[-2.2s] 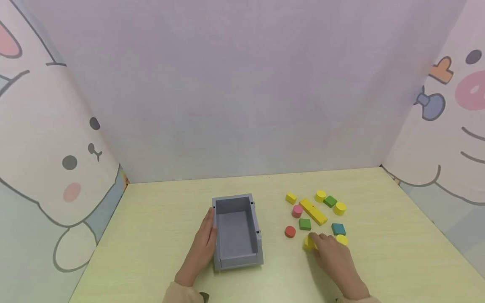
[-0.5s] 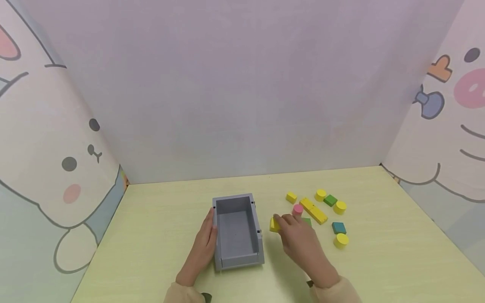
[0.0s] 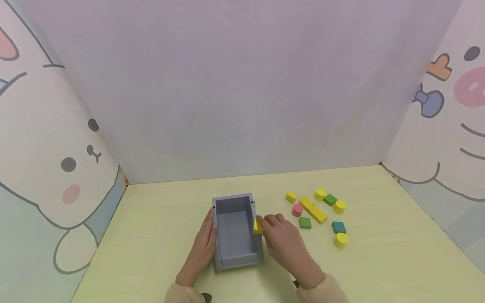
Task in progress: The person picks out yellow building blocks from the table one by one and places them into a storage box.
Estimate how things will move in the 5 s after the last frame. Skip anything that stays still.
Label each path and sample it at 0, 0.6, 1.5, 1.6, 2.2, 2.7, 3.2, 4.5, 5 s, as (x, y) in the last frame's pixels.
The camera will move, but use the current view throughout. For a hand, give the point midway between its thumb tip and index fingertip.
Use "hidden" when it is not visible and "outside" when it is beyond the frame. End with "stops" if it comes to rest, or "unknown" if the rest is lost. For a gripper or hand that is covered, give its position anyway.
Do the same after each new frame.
short yellow rectangular block: (260, 226) (243, 231) (234, 242) (234, 243) (234, 246) (233, 246) (235, 248) (241, 246) (241, 246)
right hand: (266, 224) (252, 230) (243, 242) (243, 243) (245, 245) (243, 245) (243, 243) (245, 226) (256, 219)

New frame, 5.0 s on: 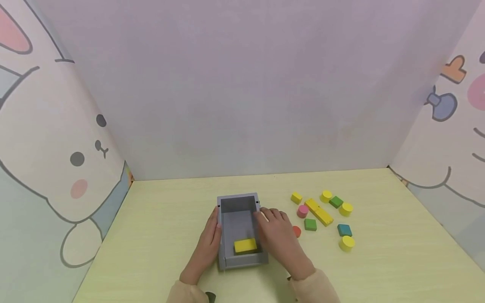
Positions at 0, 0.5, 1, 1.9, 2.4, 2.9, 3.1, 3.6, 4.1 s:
right hand: (261, 219) (278, 216) (292, 216) (321, 218) (334, 221) (340, 226) (341, 228) (342, 236) (342, 237)

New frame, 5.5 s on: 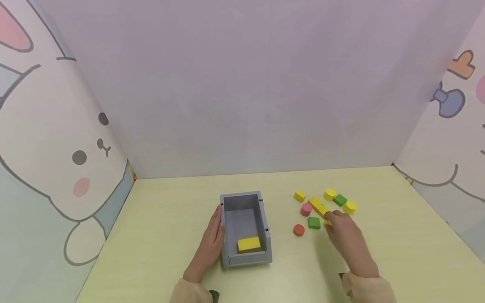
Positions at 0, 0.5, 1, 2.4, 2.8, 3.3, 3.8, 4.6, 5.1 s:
yellow cylinder block: (328, 222) (314, 220) (298, 217) (251, 223) (245, 226) hidden hidden hidden hidden
right hand: (328, 222) (316, 218) (301, 216) (257, 221) (251, 226) (250, 230) stops

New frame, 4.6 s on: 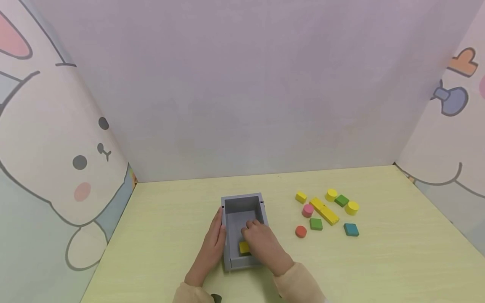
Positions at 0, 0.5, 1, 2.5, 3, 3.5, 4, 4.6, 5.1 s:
right hand: (253, 235) (254, 235) (254, 236) (271, 211) (291, 207) (306, 209) (316, 211) (324, 211) (327, 211)

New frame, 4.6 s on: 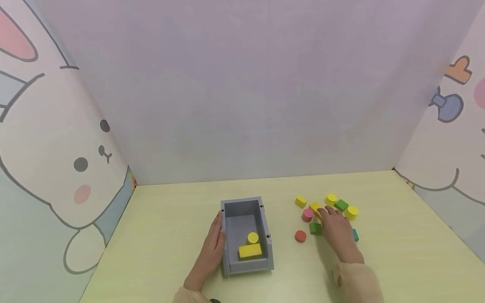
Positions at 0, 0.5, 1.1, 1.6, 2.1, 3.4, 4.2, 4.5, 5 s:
long yellow plank block: (318, 210) (319, 212) (320, 214) (321, 214) (322, 215) (315, 210) (299, 210) (294, 209) (283, 207)
right hand: (324, 215) (326, 215) (328, 218) (328, 219) (328, 221) (323, 216) (311, 216) (305, 214) (296, 213)

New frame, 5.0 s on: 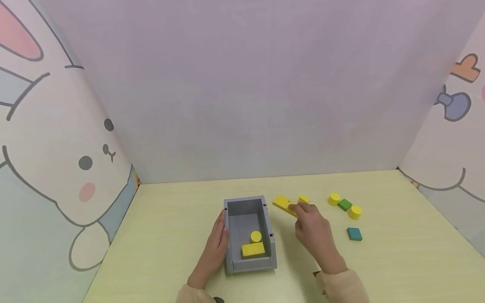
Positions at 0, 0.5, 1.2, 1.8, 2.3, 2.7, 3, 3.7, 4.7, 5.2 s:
long yellow plank block: (288, 207) (274, 208) (256, 213) (246, 219) (244, 224) (241, 227) stops
right hand: (299, 212) (286, 213) (267, 218) (258, 222) (254, 225) stops

